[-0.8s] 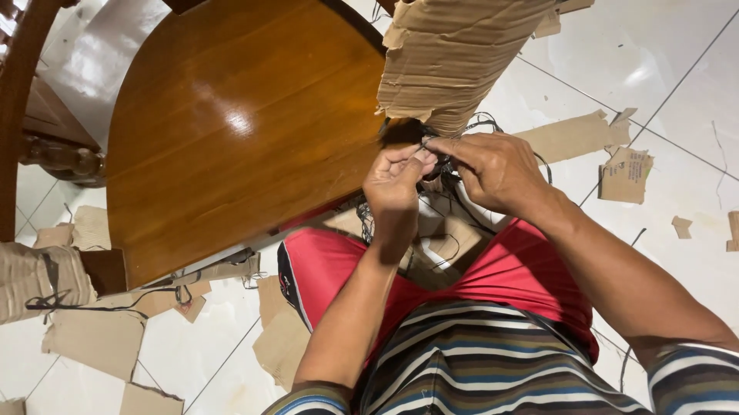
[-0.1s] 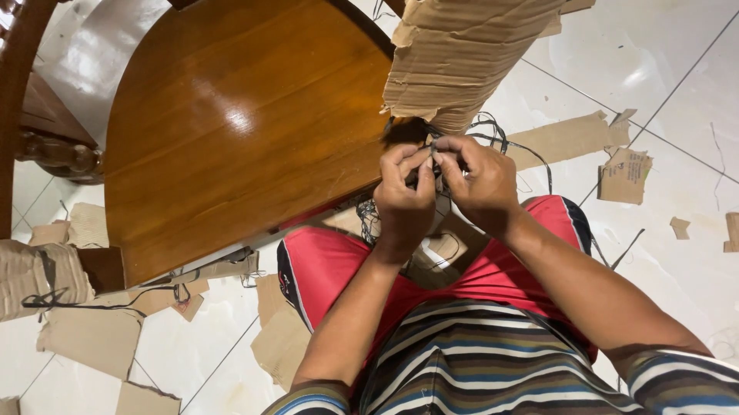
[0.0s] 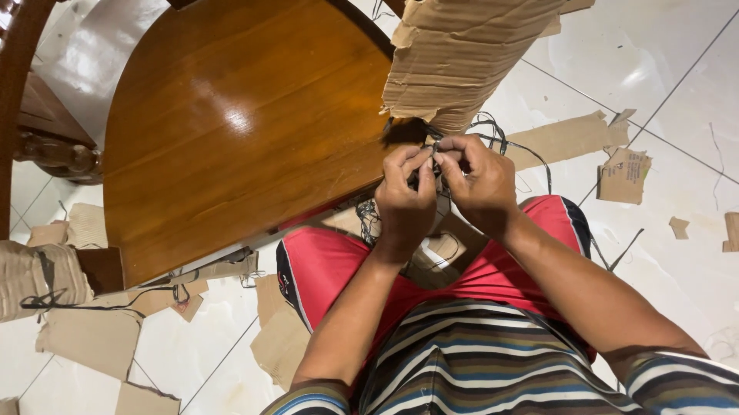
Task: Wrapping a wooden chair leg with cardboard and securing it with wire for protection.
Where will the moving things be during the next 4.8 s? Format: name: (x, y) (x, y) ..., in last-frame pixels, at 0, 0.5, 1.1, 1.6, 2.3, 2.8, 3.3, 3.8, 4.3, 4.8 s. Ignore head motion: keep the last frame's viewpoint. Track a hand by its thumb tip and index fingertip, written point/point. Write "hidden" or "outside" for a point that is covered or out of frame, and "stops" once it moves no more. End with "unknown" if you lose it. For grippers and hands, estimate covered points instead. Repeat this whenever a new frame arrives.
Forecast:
black wire: (435, 164) (441, 155) (442, 156) (440, 161) (441, 161) (444, 163) (452, 164) (456, 166) (483, 180) (483, 180)
corrugated cardboard wrap: (460, 60) (460, 60) (460, 60) (460, 60) (460, 60) (460, 60) (460, 60) (460, 60) (489, 9) outside
left hand: (427, 160)/(417, 148) (436, 166)/(437, 160) (437, 169)/(434, 156) (430, 171)/(429, 159) (428, 173)/(427, 162) (424, 170)/(440, 167) (416, 176)/(431, 182) (424, 180)/(431, 179) (466, 133)/(426, 90) outside
right hand: (441, 153)/(441, 144) (448, 155)/(445, 149) (452, 150)/(449, 160) (451, 151)/(449, 159) (456, 146)/(455, 160) (466, 135)/(458, 148) (472, 133)/(465, 138) (486, 130)/(479, 127) (452, 65)/(496, 0) unknown

